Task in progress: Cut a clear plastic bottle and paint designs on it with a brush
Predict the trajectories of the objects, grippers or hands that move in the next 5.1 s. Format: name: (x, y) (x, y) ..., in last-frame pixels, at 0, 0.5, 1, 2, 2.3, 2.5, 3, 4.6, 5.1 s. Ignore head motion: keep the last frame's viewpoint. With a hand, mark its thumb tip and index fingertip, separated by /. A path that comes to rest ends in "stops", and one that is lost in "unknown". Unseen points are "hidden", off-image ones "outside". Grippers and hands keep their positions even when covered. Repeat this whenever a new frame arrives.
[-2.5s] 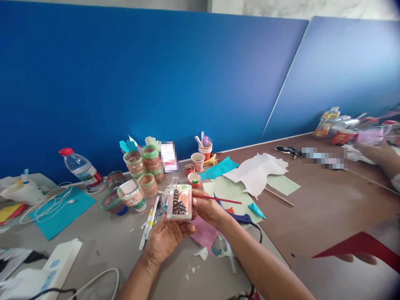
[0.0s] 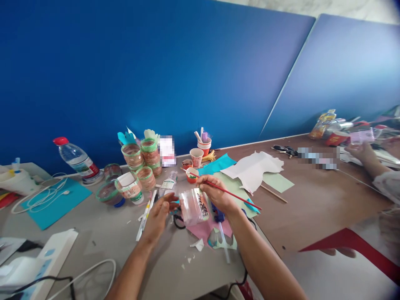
cut clear plastic bottle with picture label: (194, 207) (189, 223) (191, 235) (160, 189) (160, 190) (160, 190) (158, 189) (151, 192) (153, 191)
red paintbrush: (227, 193) (217, 200) (207, 207) (223, 191) (220, 189) (219, 189) (217, 190) (222, 164) (204, 156)
left hand: (168, 202)/(175, 195) (166, 209)/(177, 207) (170, 220)/(184, 216) (155, 211)/(165, 191) unknown
right hand: (199, 186)/(198, 184) (189, 199)/(187, 199) (181, 214)/(179, 216) (205, 184)/(199, 183) (202, 182)/(197, 183) (202, 182)/(196, 183) (199, 185)/(194, 185) (203, 165)/(202, 168) (195, 167)/(196, 173)

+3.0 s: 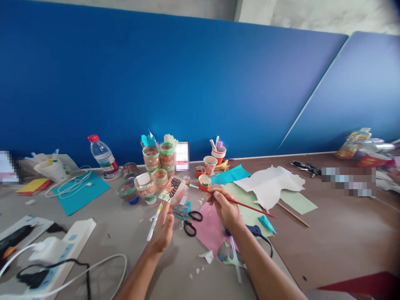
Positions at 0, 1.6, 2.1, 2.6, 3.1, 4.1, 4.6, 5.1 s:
red paintbrush: (233, 201) (240, 175) (219, 165) (226, 170) (235, 178) (228, 190) stops
left hand: (165, 208)/(172, 190) (140, 196)/(166, 184) (143, 196)/(171, 185) (144, 196)/(170, 185) (145, 196)/(171, 188) (165, 205)/(176, 192) (147, 200)/(173, 187) (139, 197)/(165, 183)
right hand: (215, 193)/(210, 192) (219, 173)/(217, 176) (209, 175)/(210, 180) unknown

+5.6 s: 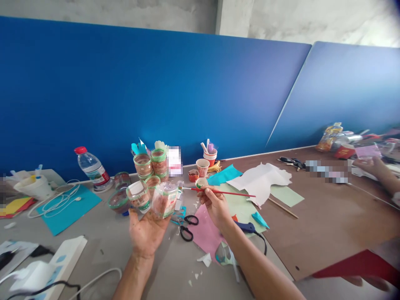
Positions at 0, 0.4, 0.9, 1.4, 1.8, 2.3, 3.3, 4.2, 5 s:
cut clear plastic bottle with picture label: (164, 200) (170, 201) (174, 205) (180, 209) (172, 205) (167, 207) (164, 205) (163, 203) (165, 202)
left hand: (136, 206)/(152, 191) (136, 208)/(168, 198) (152, 220)/(176, 209) (156, 227)/(174, 225) (133, 212)/(168, 205) (139, 206)/(158, 194) (137, 207)/(157, 193) (135, 208)/(153, 193) (136, 207)/(153, 193)
right hand: (206, 189)/(203, 189) (214, 186)/(211, 188) (214, 186)/(214, 191) (216, 184)/(216, 188) (212, 185)/(212, 189) (214, 186)/(210, 189) (210, 192)/(206, 195) (212, 188)/(208, 190) (212, 190)/(207, 190)

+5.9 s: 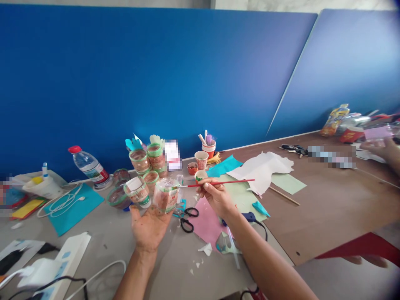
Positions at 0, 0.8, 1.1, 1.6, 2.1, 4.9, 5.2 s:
cut clear plastic bottle with picture label: (166, 196) (166, 194) (164, 195) (170, 195) (167, 194) (102, 224) (96, 225)
red paintbrush: (217, 182) (219, 181) (219, 181) (221, 179) (224, 178) (233, 178) (235, 179)
left hand: (134, 203)/(152, 189) (131, 204)/(161, 187) (145, 208)/(166, 193) (182, 226)/(177, 200) (186, 221)/(177, 197) (99, 206)/(106, 226) (97, 200)/(100, 225)
right hand: (206, 184)/(202, 184) (206, 181)/(203, 182) (208, 180)/(204, 181) (210, 177)/(207, 179) (212, 176)/(210, 179) (219, 175)/(217, 176) (218, 175)/(216, 176)

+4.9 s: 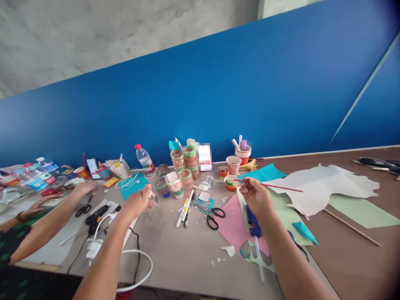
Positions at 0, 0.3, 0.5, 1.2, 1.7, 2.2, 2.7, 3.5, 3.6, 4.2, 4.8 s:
red paintbrush: (266, 184) (267, 185) (268, 186) (270, 186) (269, 186) (270, 185) (271, 186) (259, 192) (256, 191) (244, 192) (231, 193)
left hand: (151, 185)/(153, 201) (149, 181)/(149, 200) (152, 182)/(149, 202) (155, 179)/(150, 195) (155, 179)/(150, 196) (179, 190)/(183, 187) (213, 199)/(217, 200) (211, 204)/(217, 205) (211, 205)/(217, 204) (214, 206)/(219, 205) (215, 208)/(221, 206)
right hand: (250, 179)/(247, 180) (249, 179)/(246, 180) (249, 179)/(247, 180) (249, 180)/(247, 180) (250, 179)/(247, 180) (250, 178)/(248, 179) (251, 177)/(249, 176) (251, 173)/(241, 172) (244, 174)/(239, 173) (238, 181)/(238, 191) (228, 189)/(228, 190)

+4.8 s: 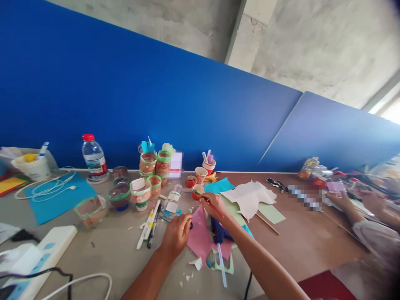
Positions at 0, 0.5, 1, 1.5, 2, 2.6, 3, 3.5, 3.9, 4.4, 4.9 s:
blue hot glue gun: (218, 231) (218, 231) (218, 231) (221, 230) (230, 231) (220, 247) (235, 245) (260, 231) (266, 226) (268, 227) (267, 209)
light green paper sheet: (231, 212) (231, 212) (231, 212) (231, 212) (231, 212) (214, 226) (213, 226) (217, 232) (218, 233) (220, 237) (221, 237)
left hand: (188, 221)/(193, 219) (188, 222)/(193, 220) (187, 218)/(190, 215) (184, 216)/(188, 211) (191, 219)/(194, 217) (212, 237)/(203, 241) (205, 229)/(198, 235) (204, 234)/(205, 231) (202, 237)/(208, 230) (202, 240)/(209, 233) (205, 239)/(211, 233)
right hand: (201, 200)/(201, 201) (206, 206)/(202, 194) (234, 217)/(232, 212) (235, 243)/(223, 226) (243, 245)/(233, 223) (236, 263)/(233, 233) (242, 262)/(243, 235) (265, 246)/(268, 226) (274, 244)/(276, 222) (276, 245)/(277, 225) (273, 225)/(273, 213)

